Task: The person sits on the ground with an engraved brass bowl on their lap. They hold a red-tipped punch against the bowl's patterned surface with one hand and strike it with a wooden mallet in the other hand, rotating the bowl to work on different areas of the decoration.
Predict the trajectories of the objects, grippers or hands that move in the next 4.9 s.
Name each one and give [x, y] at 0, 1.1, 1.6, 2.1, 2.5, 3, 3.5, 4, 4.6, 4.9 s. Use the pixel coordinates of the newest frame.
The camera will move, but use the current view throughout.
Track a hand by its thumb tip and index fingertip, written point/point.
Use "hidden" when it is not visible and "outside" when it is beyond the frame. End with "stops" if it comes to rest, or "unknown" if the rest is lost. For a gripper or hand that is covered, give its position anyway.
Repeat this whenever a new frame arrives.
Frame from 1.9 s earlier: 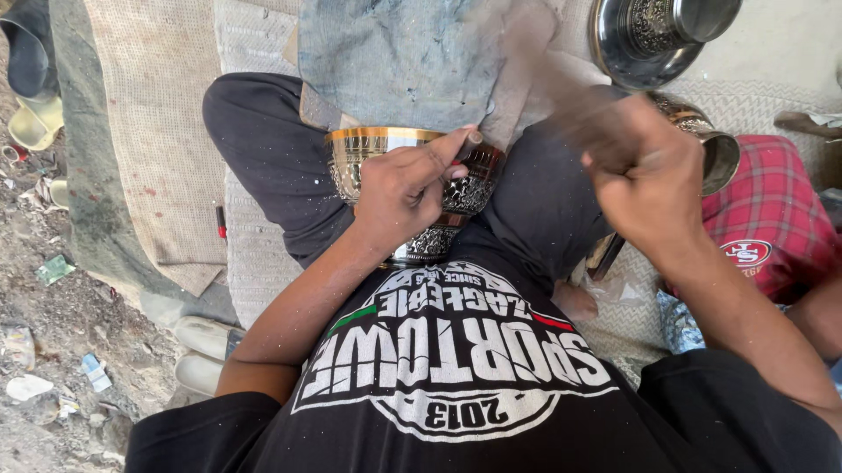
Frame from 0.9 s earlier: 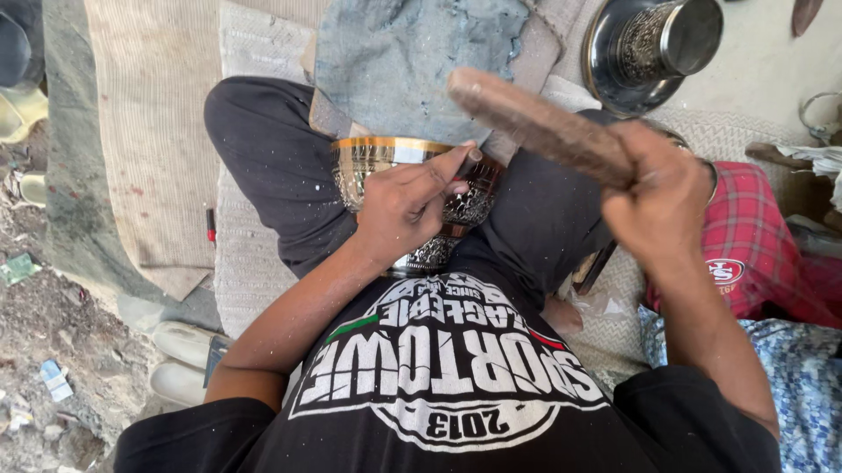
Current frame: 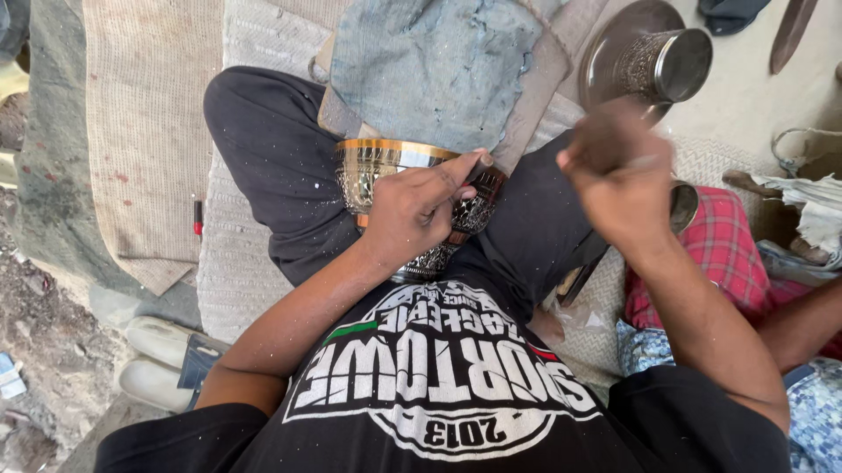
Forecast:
wooden mallet stick: [605, 138] [607, 110] [634, 114] [660, 139] [527, 141] [598, 138] [654, 161] [619, 158] [569, 173] [644, 155]
red-tipped metal punch: [476, 169] [486, 168] [471, 165] [470, 170] [471, 171] [466, 170] [456, 178] stops
left hand: [459, 189]/[479, 154] [457, 193]/[483, 163] [449, 185]/[475, 152] [442, 187]/[476, 161] [437, 187]/[475, 163] [437, 187]/[451, 186] [420, 188]/[463, 169] [427, 191]/[468, 170] [423, 192]/[465, 169] [421, 191]/[457, 183]
right hand: [579, 156]/[578, 129] [583, 178]/[589, 149] [582, 186]/[586, 154] [572, 165]/[604, 130] [558, 180]/[575, 150] [561, 217]/[565, 189] [551, 200]/[578, 171] [547, 209]/[564, 182] [549, 201]/[570, 175] [542, 203]/[559, 177]

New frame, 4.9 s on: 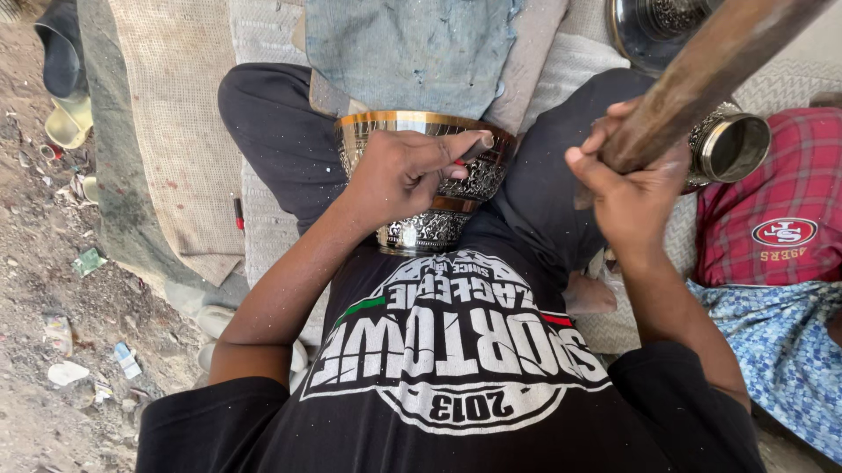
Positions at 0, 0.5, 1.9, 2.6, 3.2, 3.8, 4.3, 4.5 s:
wooden mallet stick: [691, 85] [548, 144] [657, 191] [566, 134] [624, 108] [512, 143] [522, 137] [512, 145]
red-tipped metal punch: [475, 150] [490, 170] [470, 171] [448, 152] [447, 152] [448, 163] [467, 158] [463, 164]
left hand: [438, 165]/[473, 150] [444, 177]/[478, 176] [438, 172]/[485, 160] [421, 165]/[458, 128] [428, 168]/[446, 146] [446, 170]/[463, 147] [445, 172]/[476, 146] [444, 174]/[470, 158]
right hand: [573, 160]/[587, 127] [589, 197]/[590, 162] [561, 216]/[593, 200] [601, 180]/[613, 147] [562, 146]/[572, 126] [568, 163]/[578, 133] [564, 164]/[581, 141] [561, 162]/[581, 136]

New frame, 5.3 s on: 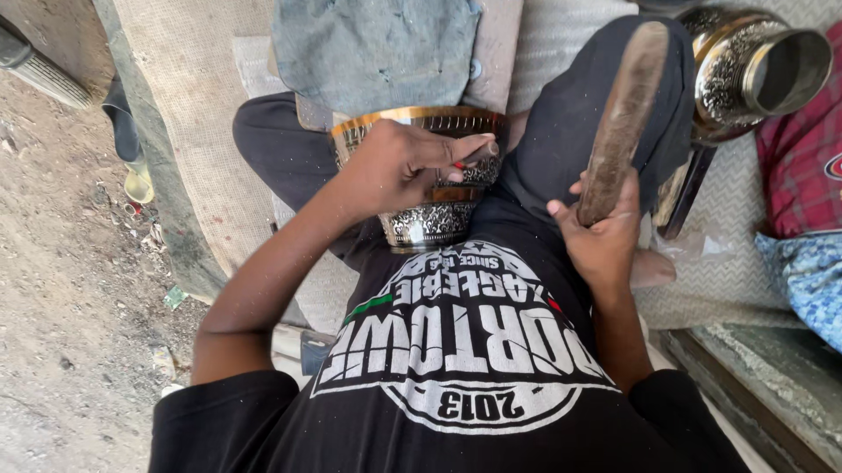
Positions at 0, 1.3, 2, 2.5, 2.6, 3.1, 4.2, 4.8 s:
wooden mallet stick: [621, 129] [534, 132] [605, 118] [529, 146] [535, 136] [610, 129] [542, 119] [610, 68]
red-tipped metal punch: [476, 155] [445, 154] [439, 158] [436, 165] [438, 162] [436, 163] [445, 147] [445, 137]
left hand: [440, 169]/[475, 152] [436, 158]/[456, 133] [432, 173]/[443, 148] [423, 173]/[449, 142] [423, 174]/[449, 141] [418, 175]/[447, 142] [427, 164]/[447, 122] [427, 161]/[442, 127]
right hand: [557, 203]/[595, 170] [581, 136]/[596, 103] [565, 144]/[583, 114] [569, 154]/[575, 131] [566, 157]/[578, 133] [560, 164]/[568, 151] [570, 150]/[575, 129] [566, 132]/[570, 108]

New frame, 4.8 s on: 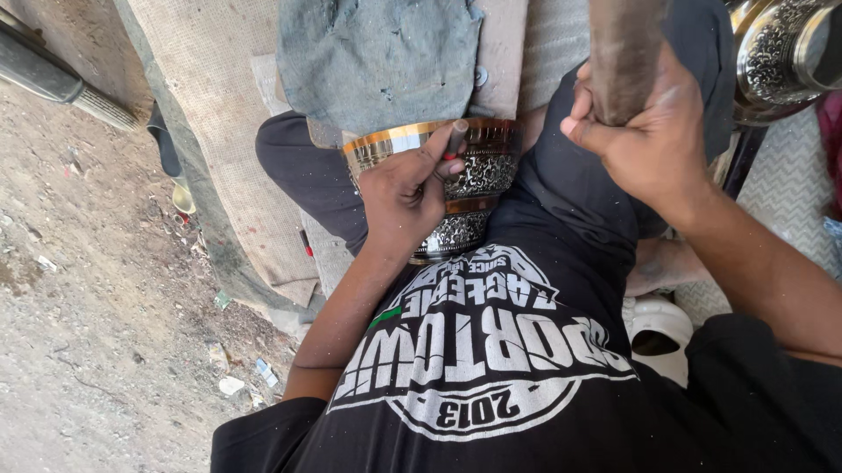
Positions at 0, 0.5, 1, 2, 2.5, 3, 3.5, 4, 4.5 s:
wooden mallet stick: [624, 55] [608, 45] [508, 100] [566, 43] [509, 87] [622, 96] [538, 145] [542, 164] [581, 175]
red-tipped metal punch: [455, 139] [446, 140] [437, 150] [436, 136] [446, 133] [393, 103] [491, 139] [479, 150] [473, 157]
left hand: [439, 164]/[451, 130] [445, 157]/[444, 119] [437, 154]/[434, 122] [440, 151]/[437, 115] [444, 148]/[441, 114] [412, 131]/[398, 87] [470, 158]/[497, 132] [443, 155]/[492, 140] [430, 156]/[478, 150]
right hand: [581, 125]/[582, 101] [573, 101]/[569, 73] [564, 106]/[555, 72] [546, 108]/[534, 70] [561, 116]/[561, 73] [559, 151]/[587, 124] [567, 195]/[584, 157] [557, 204]/[578, 183] [560, 220]/[585, 195]

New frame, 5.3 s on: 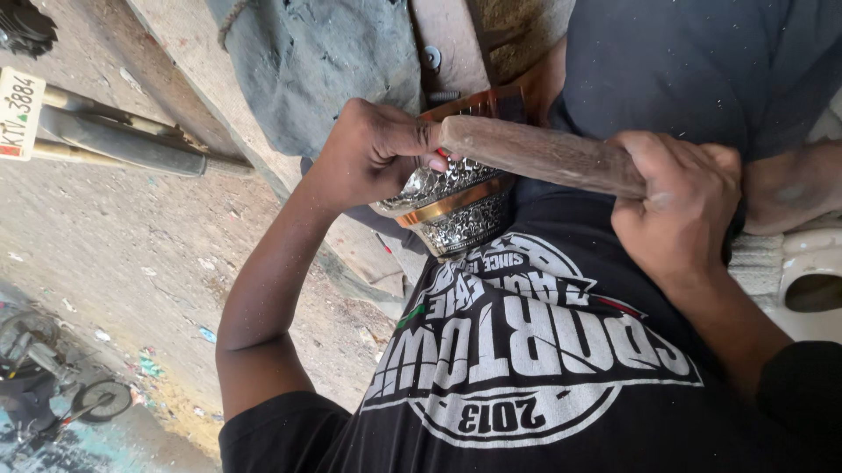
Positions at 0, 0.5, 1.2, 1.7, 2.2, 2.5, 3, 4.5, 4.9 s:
wooden mallet stick: [559, 158] [739, 77] [574, 103] [620, 113] [782, 61] [630, 113] [759, 61] [608, 99] [753, 34]
red-tipped metal punch: [443, 150] [470, 136] [480, 141] [494, 132] [495, 139] [498, 139] [501, 140] [486, 131] [474, 130]
left hand: [430, 153]/[462, 139] [434, 153]/[473, 132] [441, 154]/[476, 139] [460, 145]/[487, 135] [452, 154]/[495, 135] [459, 153]/[474, 156] [461, 151]/[479, 152] [449, 148]/[462, 147] [451, 152]/[476, 117]
right hand: [606, 166]/[631, 144] [625, 156]/[634, 117] [638, 155]/[634, 114] [656, 145]/[663, 121] [644, 154]/[653, 136] [654, 150]/[663, 137] [645, 156]/[662, 130] [630, 137]/[643, 109] [633, 132]/[645, 92]

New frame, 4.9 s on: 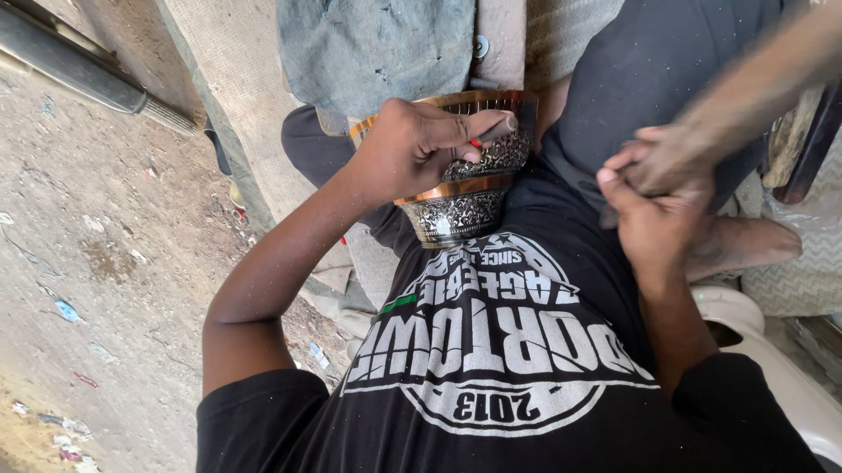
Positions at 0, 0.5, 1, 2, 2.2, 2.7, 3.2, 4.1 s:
wooden mallet stick: [724, 116] [568, 132] [669, 115] [550, 134] [566, 132] [564, 151] [658, 125] [572, 152]
red-tipped metal punch: [492, 133] [489, 130] [474, 136] [465, 156] [471, 155] [466, 149] stops
left hand: [461, 149]/[501, 120] [453, 148]/[487, 130] [439, 149]/[486, 119] [445, 170]/[477, 142] [447, 164]/[484, 143] [456, 155]/[485, 135] [453, 159]/[481, 135] [442, 155]/[484, 134]
right hand: [614, 174]/[634, 141] [591, 172]/[608, 146] [577, 179]/[589, 150] [602, 183]/[601, 141] [614, 176]/[615, 147] [609, 175]/[621, 150] [613, 191]/[617, 160] [596, 193]/[611, 157]

